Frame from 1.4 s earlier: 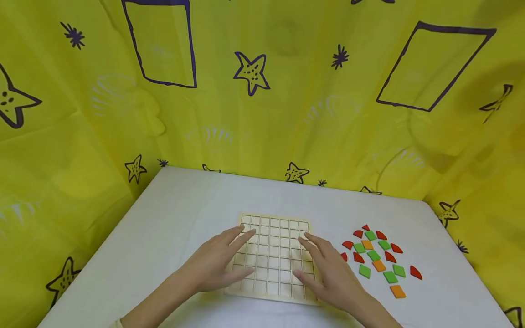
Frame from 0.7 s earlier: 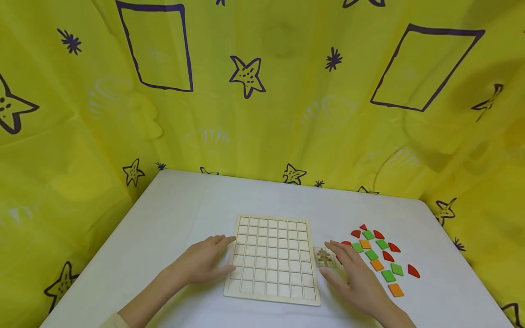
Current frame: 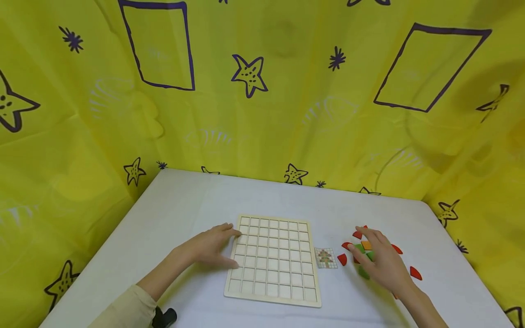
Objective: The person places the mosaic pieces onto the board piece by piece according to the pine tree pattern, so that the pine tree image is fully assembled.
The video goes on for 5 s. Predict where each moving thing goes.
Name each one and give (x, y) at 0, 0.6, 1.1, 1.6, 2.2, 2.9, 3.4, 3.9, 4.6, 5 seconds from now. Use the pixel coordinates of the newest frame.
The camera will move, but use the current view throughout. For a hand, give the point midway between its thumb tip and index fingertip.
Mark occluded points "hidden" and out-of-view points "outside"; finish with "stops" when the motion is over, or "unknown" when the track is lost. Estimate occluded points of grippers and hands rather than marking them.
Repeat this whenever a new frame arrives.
small red triangle tile: (365, 227) (365, 227) (365, 227) (365, 229) (366, 231) (365, 231) (364, 230) (363, 230) (348, 229) (324, 226)
right hand: (357, 240) (366, 234) (366, 233) (366, 233) (366, 237) (366, 237) (364, 234) (366, 233) (351, 233) (327, 230)

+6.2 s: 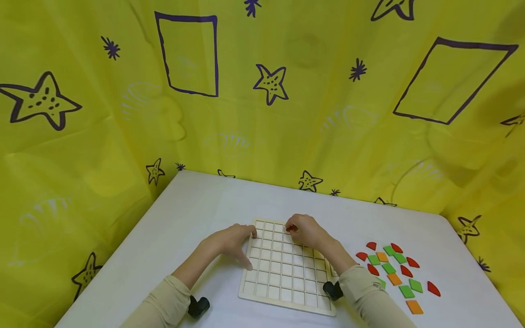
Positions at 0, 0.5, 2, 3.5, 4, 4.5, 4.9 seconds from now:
green square tile: (382, 284) (382, 284) hidden (380, 282) (376, 281) (358, 268) (339, 258)
right hand: (292, 232) (290, 235) (341, 257) (384, 289) (381, 289) (366, 276) (346, 266)

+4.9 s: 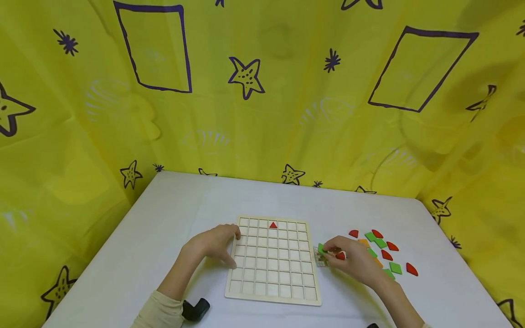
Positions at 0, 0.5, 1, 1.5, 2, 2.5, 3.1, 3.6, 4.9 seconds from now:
green square tile: (322, 250) (298, 244) (280, 239) (274, 234) stops
right hand: (329, 257) (305, 250) (285, 244) (279, 238) (276, 237) (280, 237) (303, 244) (319, 254) (331, 247)

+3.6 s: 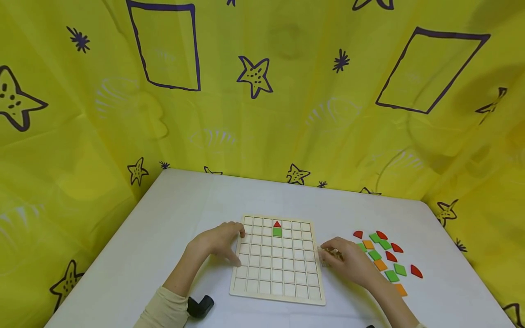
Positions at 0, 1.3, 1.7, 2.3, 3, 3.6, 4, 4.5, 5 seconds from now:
red quarter-circle tile: hidden hidden hidden (345, 256) (346, 256) (340, 251) (319, 239) (297, 235) (295, 235)
right hand: (324, 253) (337, 247) (345, 253) (345, 258) (345, 257) (340, 252) (319, 242) (297, 237) (293, 237)

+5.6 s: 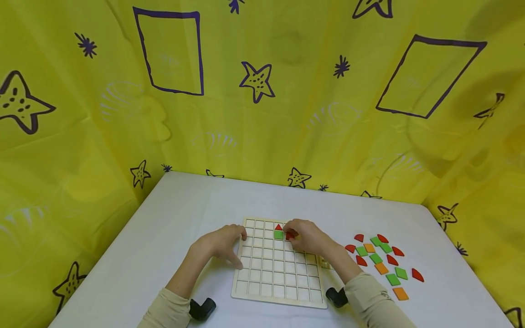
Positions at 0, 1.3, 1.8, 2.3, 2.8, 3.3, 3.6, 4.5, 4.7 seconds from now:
red quarter-circle tile: hidden hidden (350, 248) (350, 248) (350, 247) (346, 246) (337, 244) (299, 236) (289, 235)
right hand: (291, 237) (328, 247) (345, 249) (354, 252) (354, 252) (349, 251) (340, 248) (302, 240) (292, 239)

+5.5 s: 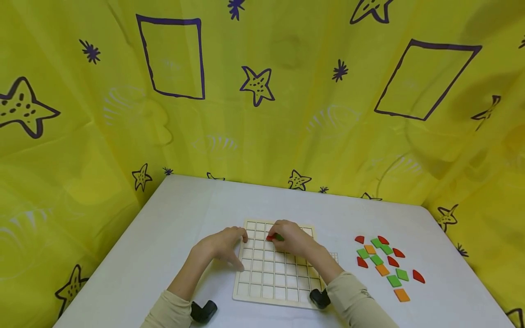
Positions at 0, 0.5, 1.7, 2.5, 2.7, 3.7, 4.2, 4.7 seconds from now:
left hand: (249, 258) (248, 258) (246, 248) (243, 251) stops
right hand: (274, 241) (272, 241) (319, 243) (358, 254) (368, 255) (371, 250) (370, 250) (367, 250)

